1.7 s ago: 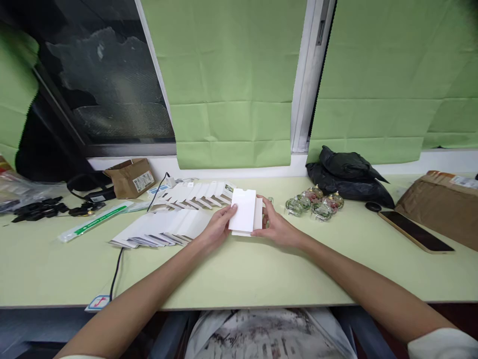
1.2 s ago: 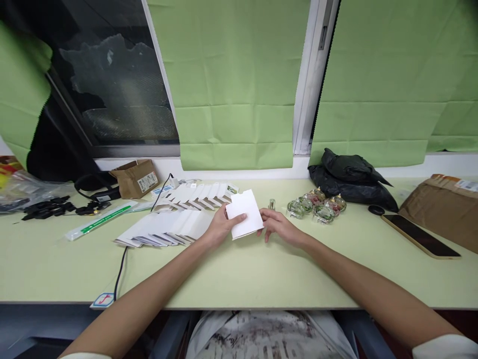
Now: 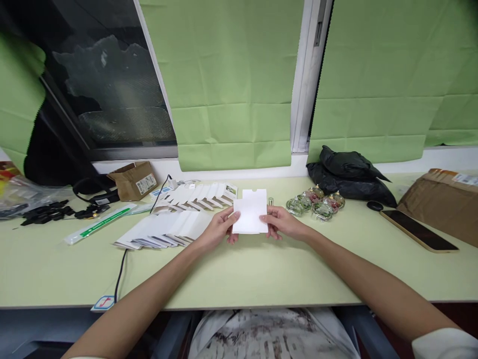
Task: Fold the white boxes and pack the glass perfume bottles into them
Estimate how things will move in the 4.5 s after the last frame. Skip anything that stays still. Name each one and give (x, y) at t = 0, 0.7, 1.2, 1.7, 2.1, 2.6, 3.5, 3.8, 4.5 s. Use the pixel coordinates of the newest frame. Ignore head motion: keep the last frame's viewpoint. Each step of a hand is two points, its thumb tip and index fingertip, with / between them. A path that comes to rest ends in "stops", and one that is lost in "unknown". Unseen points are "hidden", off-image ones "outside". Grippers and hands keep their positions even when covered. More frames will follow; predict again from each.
flat white box: (250, 212) (249, 215) (209, 229) stops
round green glass perfume bottle: (270, 210) (270, 210) (270, 210) (270, 210) (270, 210) (264, 217) (261, 223) stops
small clear perfume cap: (270, 201) (270, 201) (270, 201) (270, 201) (270, 201) (265, 206) (263, 210) (266, 200) (270, 214)
left hand: (241, 214)/(246, 213) (241, 217)/(236, 205) (202, 224)/(205, 215) (199, 225)/(198, 214) (217, 214)/(213, 207) (268, 233)/(256, 204) (266, 229)/(263, 225) stops
right hand: (260, 218)/(256, 218) (258, 213)/(255, 212) (254, 226)/(256, 232) (260, 218)/(260, 225) (269, 202)/(274, 194) (268, 208)/(263, 199) (261, 215)/(260, 214) (267, 200)/(265, 199) (273, 217)/(267, 213)

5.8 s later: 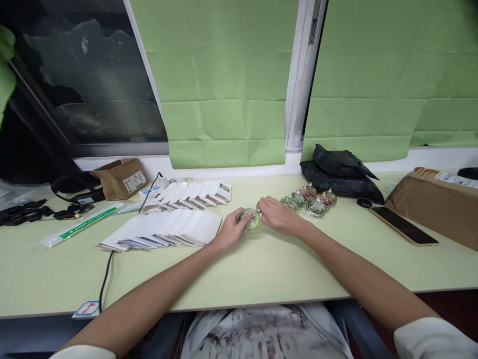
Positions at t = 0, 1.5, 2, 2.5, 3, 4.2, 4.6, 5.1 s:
round green glass perfume bottle: (250, 219) (247, 212) (247, 214) (253, 217) (267, 231) (313, 210) stops
left hand: (253, 212)/(249, 223) (248, 209)/(247, 211) (249, 210)/(249, 212) (255, 216)/(256, 214) (270, 237)/(271, 230) (255, 217)/(257, 216) stops
right hand: (263, 215)/(260, 216) (275, 216)/(274, 215) (281, 218)/(272, 213) (271, 216)/(268, 214) (274, 237)/(276, 233) (309, 214)/(316, 213) (310, 214)/(317, 210) (283, 221)/(274, 212)

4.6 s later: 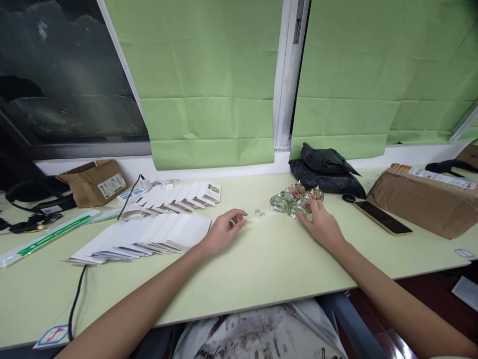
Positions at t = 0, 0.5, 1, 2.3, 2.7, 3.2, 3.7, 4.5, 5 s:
small clear perfume cap: (258, 212) (258, 212) (258, 214) (288, 213) (292, 215) stops
right hand: (300, 212)/(306, 208) (273, 221)/(264, 211) (267, 219)/(261, 213) (296, 221)/(287, 214) (298, 220)/(293, 213) (298, 223)/(295, 224) (301, 220)/(302, 223) (263, 229)/(265, 230) (250, 220)/(253, 222)

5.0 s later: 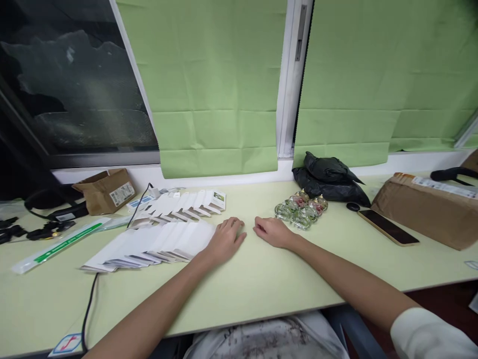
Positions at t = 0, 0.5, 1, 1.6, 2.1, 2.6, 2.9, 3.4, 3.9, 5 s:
left hand: (245, 234)/(246, 228) (243, 232)/(242, 235) (238, 231)/(231, 235) (238, 231)/(235, 237) (233, 239)/(241, 240) (236, 233)/(244, 238) (229, 233)/(241, 233) (229, 239)/(236, 241) (231, 239)/(240, 242) (229, 234)/(246, 228)
right hand: (255, 228)/(258, 230) (261, 229)/(258, 227) (263, 226)/(262, 232) (260, 221)/(258, 224) (268, 225)/(255, 222) (267, 227)/(256, 231) (264, 225)/(255, 225) (273, 228)/(257, 223) (269, 232)/(261, 236) (266, 225)/(254, 224)

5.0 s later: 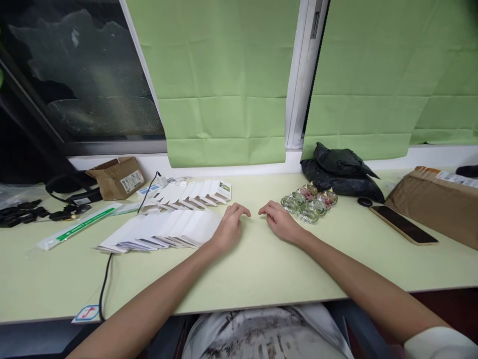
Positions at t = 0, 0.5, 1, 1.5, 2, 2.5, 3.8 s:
left hand: (234, 223)/(251, 218) (236, 218)/(245, 218) (244, 217)/(248, 216) (244, 221)/(247, 220) (244, 222)/(246, 221) (242, 223)/(244, 223) (244, 227)/(242, 233)
right hand: (271, 216)/(259, 215) (273, 218)/(260, 220) (272, 214)/(262, 216) (268, 215)/(261, 213) (270, 218)/(262, 216) (269, 222)/(260, 216) (269, 218)/(270, 223)

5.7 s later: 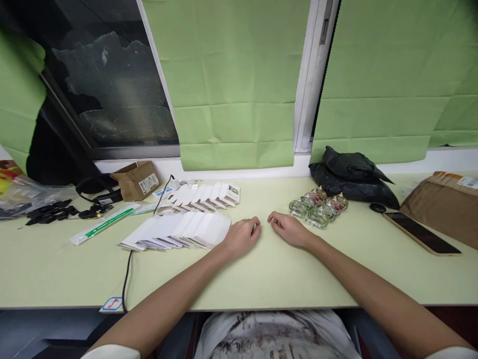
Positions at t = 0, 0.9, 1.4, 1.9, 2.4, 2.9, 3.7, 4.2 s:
round green glass perfume bottle: (297, 208) (297, 208) (297, 208) (297, 208) (297, 208) (297, 208) (297, 207) (281, 208)
right hand: (273, 223)/(269, 223) (273, 224)/(268, 223) (273, 223)/(268, 223) (276, 218)/(271, 217) (283, 212)/(280, 205) (296, 214)/(286, 207) (301, 201)/(296, 199) (285, 200)/(278, 197)

